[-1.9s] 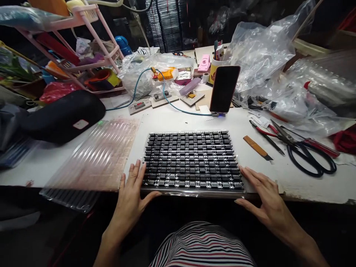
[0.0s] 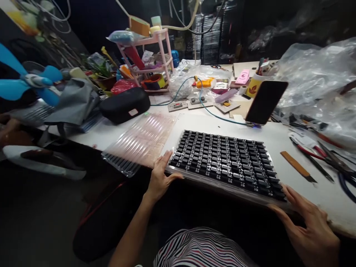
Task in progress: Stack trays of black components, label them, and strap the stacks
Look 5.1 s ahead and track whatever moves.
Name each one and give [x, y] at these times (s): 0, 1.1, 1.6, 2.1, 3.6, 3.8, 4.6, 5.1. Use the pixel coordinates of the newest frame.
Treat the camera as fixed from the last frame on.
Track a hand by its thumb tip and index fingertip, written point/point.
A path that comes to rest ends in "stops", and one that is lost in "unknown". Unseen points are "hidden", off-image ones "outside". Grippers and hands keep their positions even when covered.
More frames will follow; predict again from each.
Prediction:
clear tray of black components: [222, 161] [221, 159] [221, 156] [216, 154] [211, 150] [213, 149] stops
orange-handled knife: [298, 167] [298, 167] [298, 167] [298, 167] [240, 160] [242, 159] [306, 171] [309, 176]
red-handled pliers: [319, 154] [319, 154] [319, 154] [319, 154] [319, 154] [319, 154] [319, 154] [305, 144]
left hand: [182, 176]/[172, 151] [180, 175]/[169, 149] [178, 170]/[166, 146] [177, 168]/[171, 146] [223, 180]/[225, 168] [223, 180]/[226, 169] unknown
right hand: [274, 205]/[289, 188] [276, 201]/[294, 185] [278, 199]/[305, 184] [259, 198]/[271, 180] [235, 159]/[243, 155] [235, 159]/[243, 155] [317, 168]/[306, 162] [307, 148]/[304, 149]

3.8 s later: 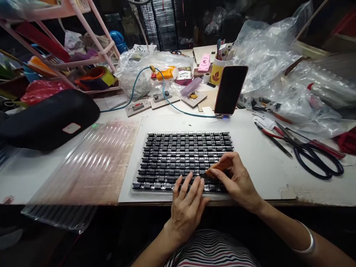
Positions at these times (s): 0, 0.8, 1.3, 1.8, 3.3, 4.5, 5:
clear tray of black components: [187, 160] [185, 160] [184, 160] [180, 156] [177, 157] stops
orange-handled knife: [219, 166] [272, 156] [276, 161] stops
black pen: [275, 142] [275, 142] [275, 142] [275, 142] [270, 120] [269, 126] [279, 123]
red-handled pliers: [279, 134] [279, 134] [266, 129] [299, 134] [306, 137] stops
right hand: [211, 170]/[219, 163] [282, 153]/[272, 148] [269, 134]/[267, 134] [308, 136]/[300, 138] [259, 117]/[262, 114] [268, 117]/[263, 118] [272, 115]/[270, 113]

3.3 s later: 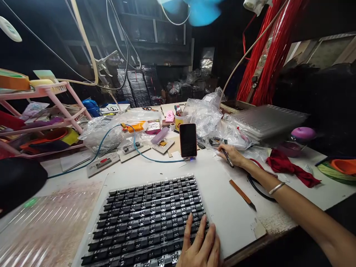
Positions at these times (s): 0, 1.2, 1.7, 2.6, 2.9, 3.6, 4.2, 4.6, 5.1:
clear tray of black components: [150, 221] [149, 222] [149, 221] [149, 223] [147, 227] [140, 223] stops
black pen: [227, 157] [228, 162] [233, 158] [228, 169] [224, 164] [231, 251] [247, 242] [271, 214] [259, 237]
left hand: [217, 245]/[219, 240] [219, 246]/[219, 239] [216, 245]/[219, 240] [218, 246]/[219, 240] [216, 254]/[217, 240] [198, 242]/[201, 229] outside/[242, 242] [241, 264]/[223, 226] [232, 265]/[218, 230]
right hand: [219, 155]/[220, 153] [224, 154]/[222, 156] [227, 153]/[225, 151] [221, 156]/[219, 159] [219, 154]/[220, 155] [229, 227]/[214, 223] [223, 222]/[223, 221] [240, 199]/[228, 198] [227, 225]/[219, 218]

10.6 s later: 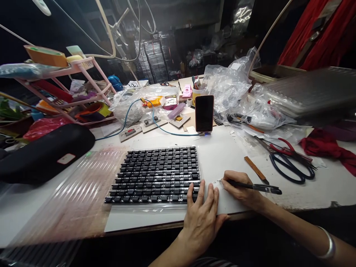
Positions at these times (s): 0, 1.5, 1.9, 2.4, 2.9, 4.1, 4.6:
right hand: [223, 180]/[231, 188] [220, 183]/[224, 189] [219, 183]/[225, 191] [217, 187]/[224, 194] [218, 186]/[225, 193] stops

